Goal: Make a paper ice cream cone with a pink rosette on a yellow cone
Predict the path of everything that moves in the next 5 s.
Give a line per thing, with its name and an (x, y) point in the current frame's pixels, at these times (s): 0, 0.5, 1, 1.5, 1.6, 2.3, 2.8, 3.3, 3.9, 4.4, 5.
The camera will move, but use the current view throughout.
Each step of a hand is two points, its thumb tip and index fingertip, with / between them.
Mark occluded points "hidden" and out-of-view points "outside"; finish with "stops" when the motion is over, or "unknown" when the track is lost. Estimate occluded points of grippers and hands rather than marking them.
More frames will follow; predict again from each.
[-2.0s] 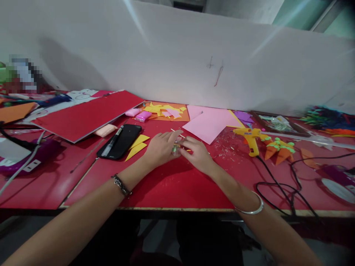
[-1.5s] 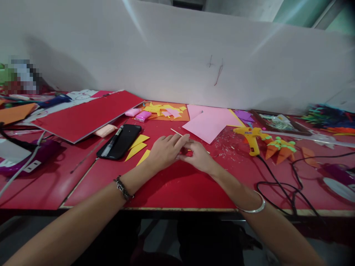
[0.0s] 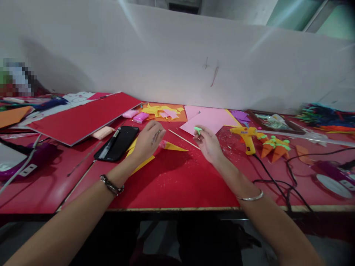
small green clay ball: (198, 130) (195, 137) (192, 137) (195, 141) (193, 141) (174, 139) hidden hidden (169, 155) (191, 141) (173, 149)
plastic bag of green clay: hidden hidden hidden hidden hidden (119, 146) (128, 147) stops
left hand: (164, 132)/(165, 134) (154, 135)/(151, 137) (151, 135)/(149, 138) (158, 137)/(150, 139) (154, 136)/(149, 139) (150, 134)/(149, 135) (172, 144)/(172, 155) (185, 158)/(192, 156) (169, 148)/(169, 159) (149, 132)/(149, 140) (154, 139)/(154, 134)
right hand: (198, 132)/(196, 128) (195, 130)/(192, 139) (192, 134)/(187, 135) (193, 133)/(189, 141) (191, 135)/(188, 140) (171, 140)/(170, 132) (167, 154)/(163, 151) (181, 146)/(176, 131) (167, 157)/(160, 149) (184, 142)/(177, 142) (170, 148)/(167, 142)

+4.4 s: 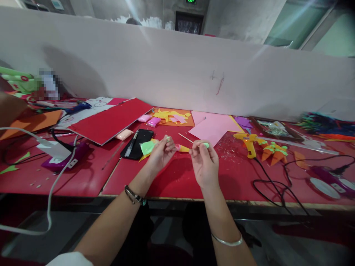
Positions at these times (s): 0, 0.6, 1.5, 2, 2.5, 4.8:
small green clay ball: (206, 146) (189, 151) hidden hidden (184, 152) hidden
left hand: (170, 137)/(169, 143) (171, 142)/(171, 138) (179, 150)/(184, 140) (183, 151)/(191, 143) (175, 149)/(186, 139) (163, 145)/(179, 139)
right hand: (200, 146)/(195, 146) (187, 150)/(184, 145) (171, 156)/(172, 140) (173, 154)/(177, 138) (167, 158)/(172, 137) (169, 158)/(171, 140)

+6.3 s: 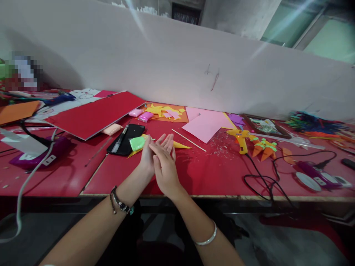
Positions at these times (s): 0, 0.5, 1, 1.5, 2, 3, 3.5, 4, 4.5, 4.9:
yellow paper cone with pink rosette: (178, 146) (178, 146) (178, 146) (178, 146) (175, 142) (167, 128) (174, 135) stops
small green clay ball: hidden (178, 148) (180, 138) (182, 130) hidden hidden (184, 127) (183, 129) (182, 130) (178, 122)
left hand: (152, 136)/(163, 134) (158, 142)/(159, 141) (157, 138)/(157, 139) (157, 139)/(157, 140) (173, 143)/(173, 148) (172, 130)/(170, 133) (180, 138)/(175, 141) (180, 140)/(175, 141) (180, 141)/(176, 139) (175, 127)/(180, 136)
right hand: (154, 157)/(148, 145) (183, 142)/(175, 149) (175, 144)/(168, 151) (181, 130)/(177, 130) (173, 149)/(172, 143) (181, 133)/(178, 129) (186, 128)/(183, 124) (184, 130)/(181, 126) (184, 130)/(180, 128) (182, 131)/(178, 129)

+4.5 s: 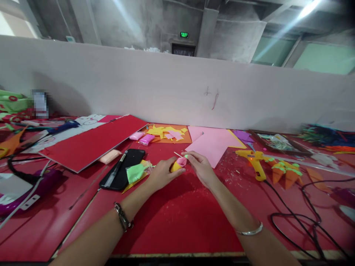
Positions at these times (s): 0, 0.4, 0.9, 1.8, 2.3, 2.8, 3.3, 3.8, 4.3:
yellow paper cone with pink rosette: (177, 166) (174, 167) (173, 164) (170, 160) (170, 161) (165, 157) (170, 160) (173, 163) (173, 164)
small green clay ball: (186, 157) (180, 147) (172, 142) (172, 143) (172, 143) (164, 139) (171, 142) (177, 145) (177, 145)
left hand: (184, 169)/(179, 166) (178, 154)/(184, 163) (171, 149)/(181, 155) (182, 159)/(180, 161) (183, 159)/(180, 164) (176, 154)/(176, 158) (180, 157)/(179, 162) (183, 159)/(180, 166) (185, 161)/(181, 168)
right hand: (188, 156)/(183, 154) (186, 157)/(182, 154) (178, 166)/(175, 163) (182, 162)/(178, 155) (183, 161)/(180, 160) (193, 151)/(190, 156) (189, 156)/(187, 152) (191, 153)/(189, 153) (194, 152)/(192, 152)

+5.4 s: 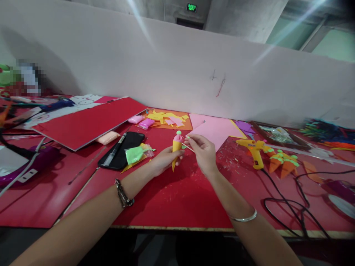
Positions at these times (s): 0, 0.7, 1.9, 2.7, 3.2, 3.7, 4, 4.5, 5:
yellow paper cone with pink rosette: (176, 149) (179, 148) (179, 148) (175, 142) (171, 140) (173, 141) (168, 138) stops
small green clay ball: (179, 133) (182, 131) (184, 131) (179, 125) (171, 123) (176, 123) (168, 122) stops
left hand: (187, 151)/(183, 154) (188, 152)/(185, 155) (189, 153)/(185, 156) (185, 146)/(180, 152) (182, 142)/(177, 149) (183, 144)/(181, 149) (179, 141)/(175, 146) (178, 140)/(179, 145) (179, 141)/(178, 147)
right hand: (190, 140)/(188, 136) (185, 144)/(181, 142) (183, 144)/(179, 141) (186, 142)/(182, 137) (184, 144)/(182, 140) (184, 147)/(182, 146) (188, 142)/(186, 143) (189, 140)/(188, 140) (190, 141)/(188, 136)

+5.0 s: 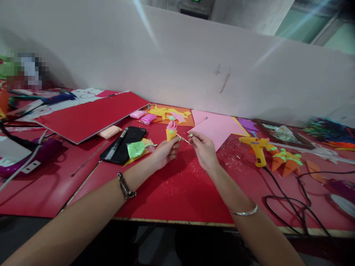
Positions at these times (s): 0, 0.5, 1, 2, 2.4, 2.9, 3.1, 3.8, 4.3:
yellow paper cone with pink rosette: (171, 134) (172, 135) (176, 138) (179, 140) stops
small green clay ball: (172, 118) (173, 118) (178, 122) (182, 125) stops
left hand: (181, 137)/(180, 142) (183, 141)/(186, 141) (185, 142)/(185, 148) (187, 145)/(187, 151) (187, 145)/(186, 152) (188, 145)/(188, 151) (188, 146)/(187, 151) (190, 146)/(186, 153) (192, 149)/(184, 155)
right hand: (192, 137)/(190, 132) (196, 133)/(191, 136) (194, 135)/(193, 136) (193, 135)/(192, 131) (195, 134)/(194, 133) (194, 134)/(192, 130) (192, 136)/(190, 132) (189, 138)/(184, 136) (187, 139)/(189, 134)

